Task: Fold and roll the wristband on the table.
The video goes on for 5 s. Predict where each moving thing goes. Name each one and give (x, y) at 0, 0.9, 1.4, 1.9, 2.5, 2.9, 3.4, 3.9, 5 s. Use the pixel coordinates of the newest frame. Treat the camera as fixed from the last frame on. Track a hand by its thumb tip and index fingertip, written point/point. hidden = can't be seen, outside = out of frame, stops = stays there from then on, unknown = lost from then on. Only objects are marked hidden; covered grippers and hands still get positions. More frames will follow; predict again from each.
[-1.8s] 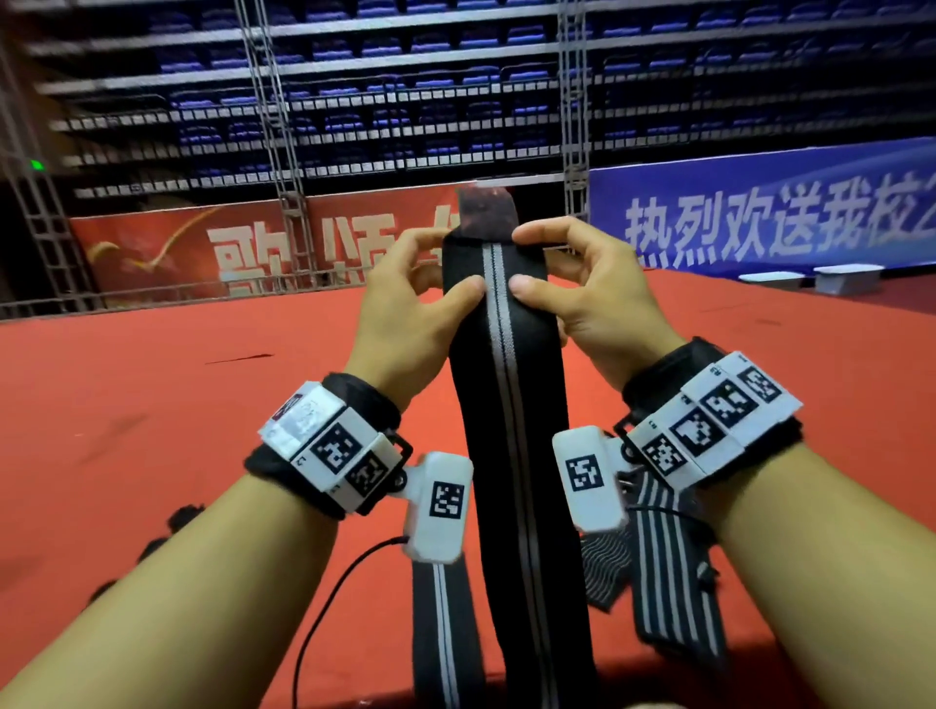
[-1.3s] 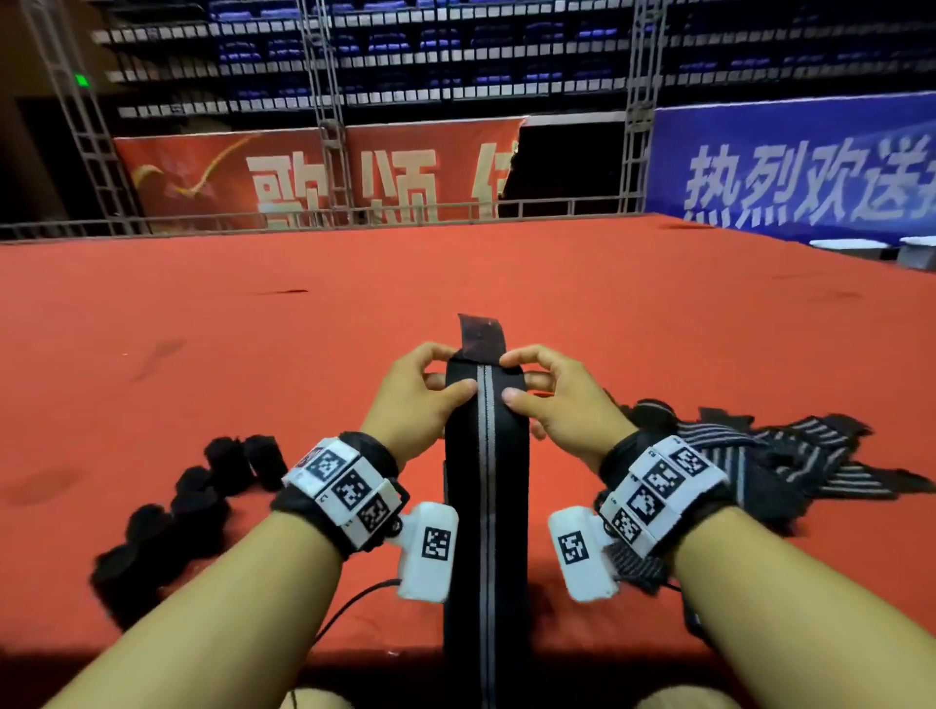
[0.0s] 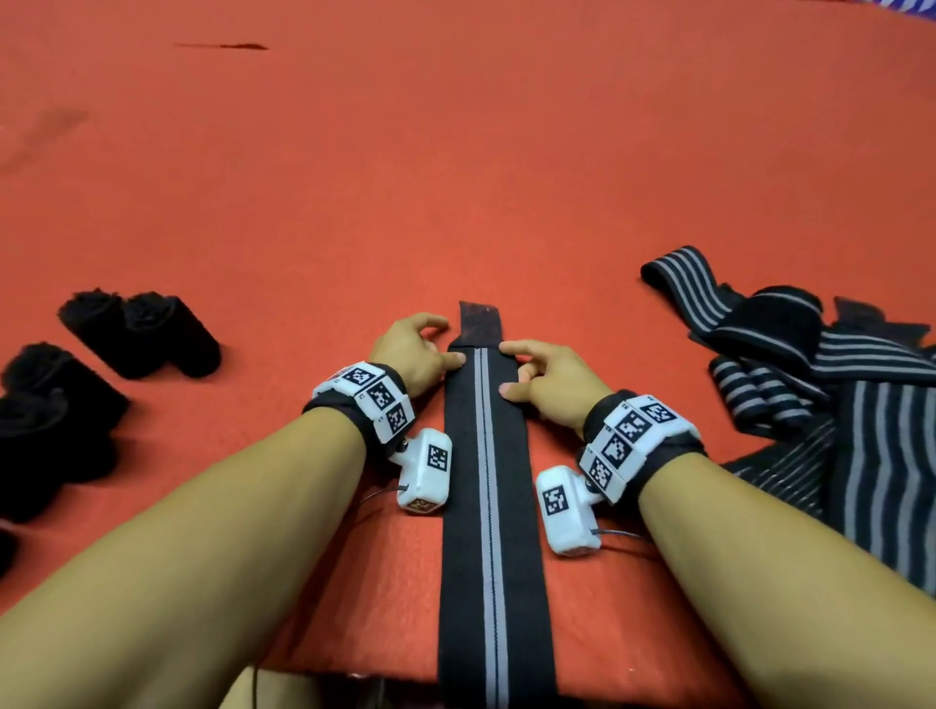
black wristband with a double grey center stripe: (490, 512) (496, 601) (498, 605) (493, 583) (499, 617) (520, 685) (536, 684) (532, 671) (528, 580)
left hand: (464, 357)/(450, 327) (481, 585)/(430, 616) (485, 623)/(485, 593) (470, 555)/(455, 534) (469, 550)/(424, 511) (427, 555)/(502, 627) (488, 588)/(484, 505) (523, 617)/(493, 517) (519, 611)/(508, 531)
right hand: (501, 389)/(498, 349) (507, 616)/(563, 645) (519, 526)/(518, 549) (513, 572)/(498, 546) outside/(541, 641) (561, 592)/(569, 639) (624, 607)/(671, 627) (555, 629)/(553, 575) (554, 545)/(550, 552)

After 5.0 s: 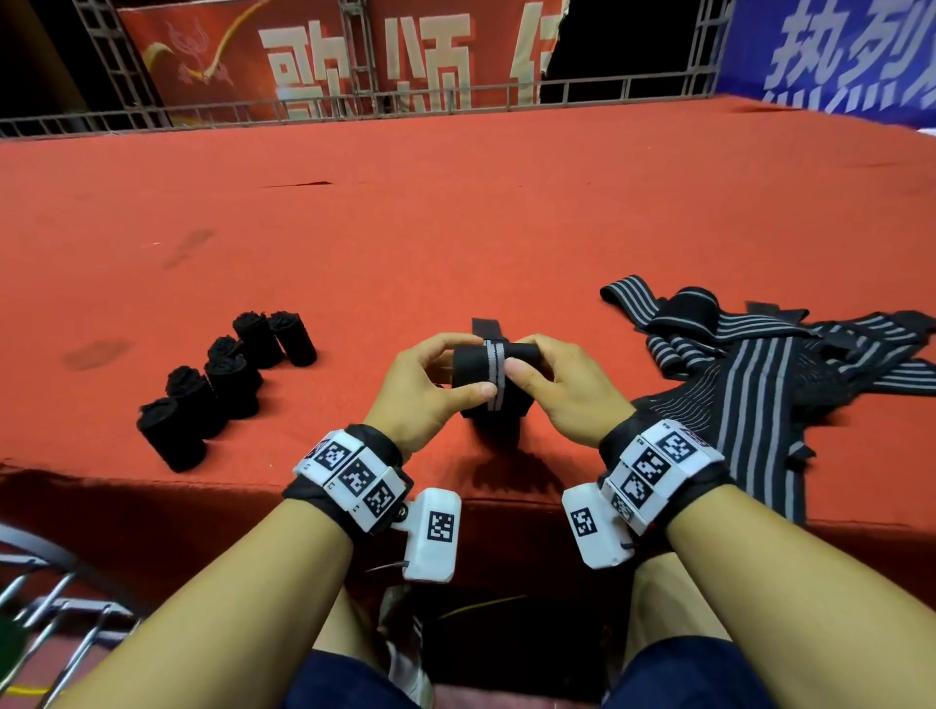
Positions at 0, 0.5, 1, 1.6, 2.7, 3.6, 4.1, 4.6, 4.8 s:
black wristband with a double grey center stripe: (494, 377) (490, 390) (493, 405) (492, 415) (489, 413) (488, 411) (490, 416) stops
left hand: (490, 390)/(483, 351) (483, 385)/(480, 391) (493, 437)/(486, 409) (494, 446)/(488, 435) (496, 448)/(484, 414) (489, 441)/(477, 417) (490, 431)/(478, 402) (485, 424)/(480, 409) (480, 412)/(482, 415)
right hand: (506, 362)/(504, 364) (497, 410)/(489, 372) (504, 408)/(502, 424) (501, 431)/(497, 426) (502, 419)/(500, 420) (497, 427)/(500, 406) (502, 419)/(509, 416) (501, 413)/(505, 420) (493, 457)/(495, 406)

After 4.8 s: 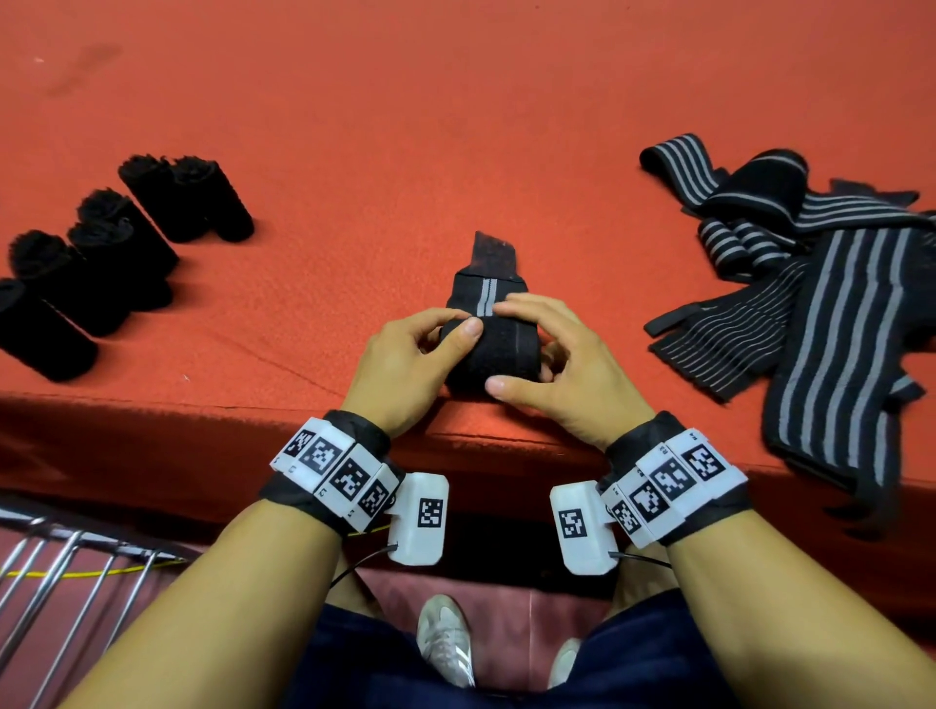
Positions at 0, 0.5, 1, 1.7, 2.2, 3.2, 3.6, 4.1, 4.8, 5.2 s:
black wristband with a double grey center stripe: (491, 333) (493, 329) (493, 333) (495, 357) (487, 376) (487, 381) (489, 378) (491, 379) stops
left hand: (474, 321)/(477, 323) (487, 319)/(485, 319) (479, 312)/(482, 329) (485, 333)/(487, 352) (477, 353)/(485, 359) (478, 357)/(490, 357) (476, 359)/(487, 360) (473, 361)/(491, 363) (476, 367)/(488, 367) (480, 373)/(495, 368)
right hand: (489, 384)/(496, 313) (481, 389)/(489, 324) (496, 374)/(503, 325) (536, 288)/(520, 334) (512, 333)/(526, 342) (516, 335)/(530, 327) (515, 329)/(523, 329) (531, 315)/(516, 307) (526, 315)/(542, 342) (509, 342)/(510, 341)

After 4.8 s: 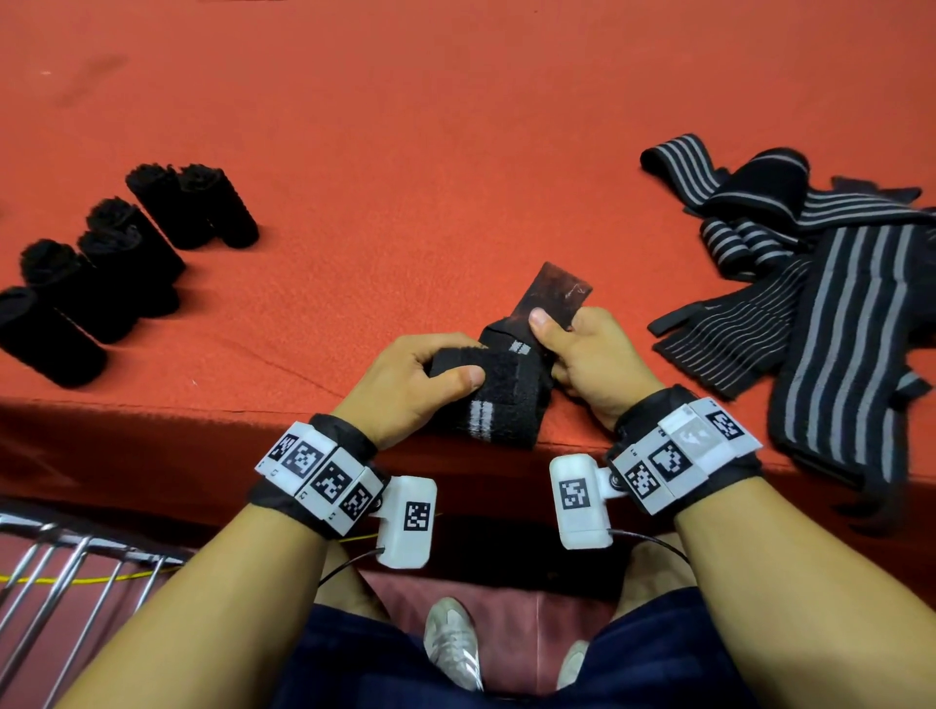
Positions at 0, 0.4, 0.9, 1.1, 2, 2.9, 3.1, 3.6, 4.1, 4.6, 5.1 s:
black wristband with a double grey center stripe: (497, 383) (495, 386) (499, 387) (500, 387) (499, 371) (499, 353) (500, 346) (491, 346) (488, 350) (492, 345) (495, 344)
left hand: (482, 367)/(494, 367) (487, 373)/(501, 368) (487, 377)/(503, 357) (488, 376)/(502, 356) (504, 382)/(494, 333) (506, 378)/(486, 322) (501, 343)/(490, 323) (505, 381)/(485, 314) (505, 346)/(487, 315) (504, 359)/(486, 324) (503, 355)/(490, 324)
right hand: (531, 316)/(547, 342) (513, 343)/(515, 342) (516, 333)/(529, 342) (515, 333)/(529, 339) (516, 321)/(518, 335) (516, 306)/(511, 316) (507, 336)/(505, 306) (513, 301)/(505, 338) (494, 351)/(500, 311) (499, 345)/(497, 300) (504, 334)/(501, 295)

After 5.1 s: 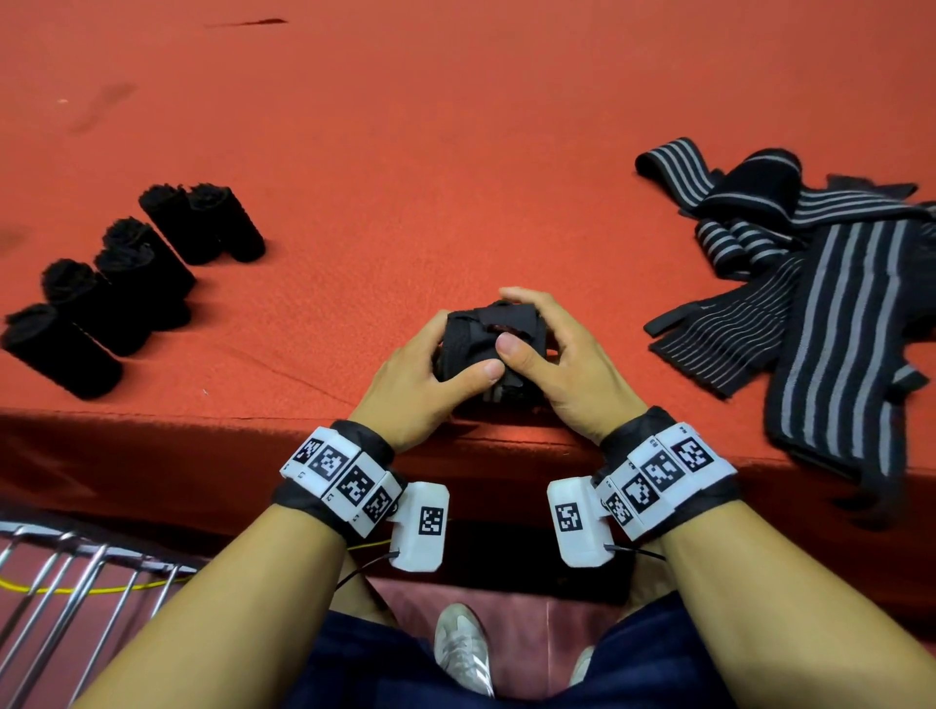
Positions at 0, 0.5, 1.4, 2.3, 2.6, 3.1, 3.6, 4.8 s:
black wristband with a double grey center stripe: (493, 348) (477, 336) (302, 273) (303, 204) (309, 212) stops
black wristband with multiple grey stripes: (845, 330) (845, 330) (845, 330) (845, 330) (845, 330) (845, 330) (845, 330) (836, 312)
left hand: (499, 358)/(487, 328) (483, 356)/(462, 312) (297, 313)/(254, 260) (304, 250)/(293, 194) (302, 240)/(281, 207) (533, 272)/(540, 263) (780, 369)/(776, 338) (788, 346)/(823, 323)
right hand: (499, 338)/(497, 300) (485, 306)/(499, 296) (331, 295)/(313, 268) (328, 244)/(304, 214) (336, 243)/(328, 216) (546, 267)/(546, 249) (829, 351)/(867, 318) (849, 334)/(874, 295)

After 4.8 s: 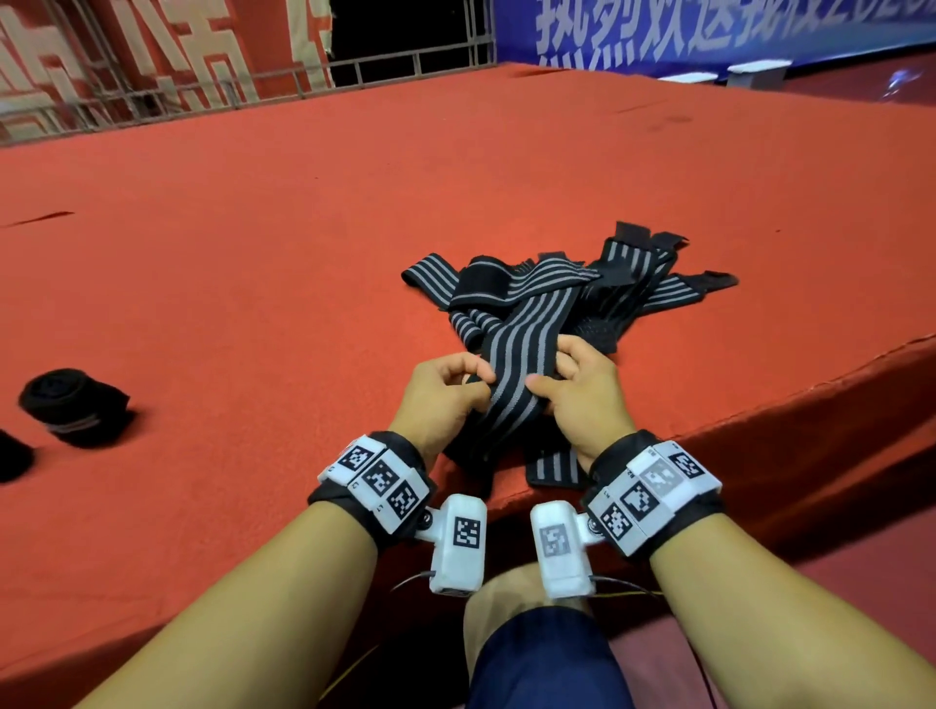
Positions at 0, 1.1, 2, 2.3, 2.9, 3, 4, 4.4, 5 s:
black wristband with multiple grey stripes: (518, 365) (483, 365) (401, 343) (354, 359) (291, 369) (273, 371) (155, 388) (182, 447) (163, 492)
left hand: (485, 403)/(494, 382) (437, 389)/(458, 347) (375, 349)/(384, 340) (285, 343)/(284, 318) (202, 319)/(186, 318) (175, 317)/(167, 314) (186, 443)/(84, 354) (198, 524)/(199, 448) (205, 461)/(84, 394)
right hand: (528, 379)/(529, 348) (527, 362)/(511, 346) (498, 349)/(549, 296) (493, 345)/(557, 301) (320, 445)/(338, 343) (304, 459)/(318, 349) (255, 369)/(253, 372) (271, 292)/(273, 287) (195, 330)/(177, 324)

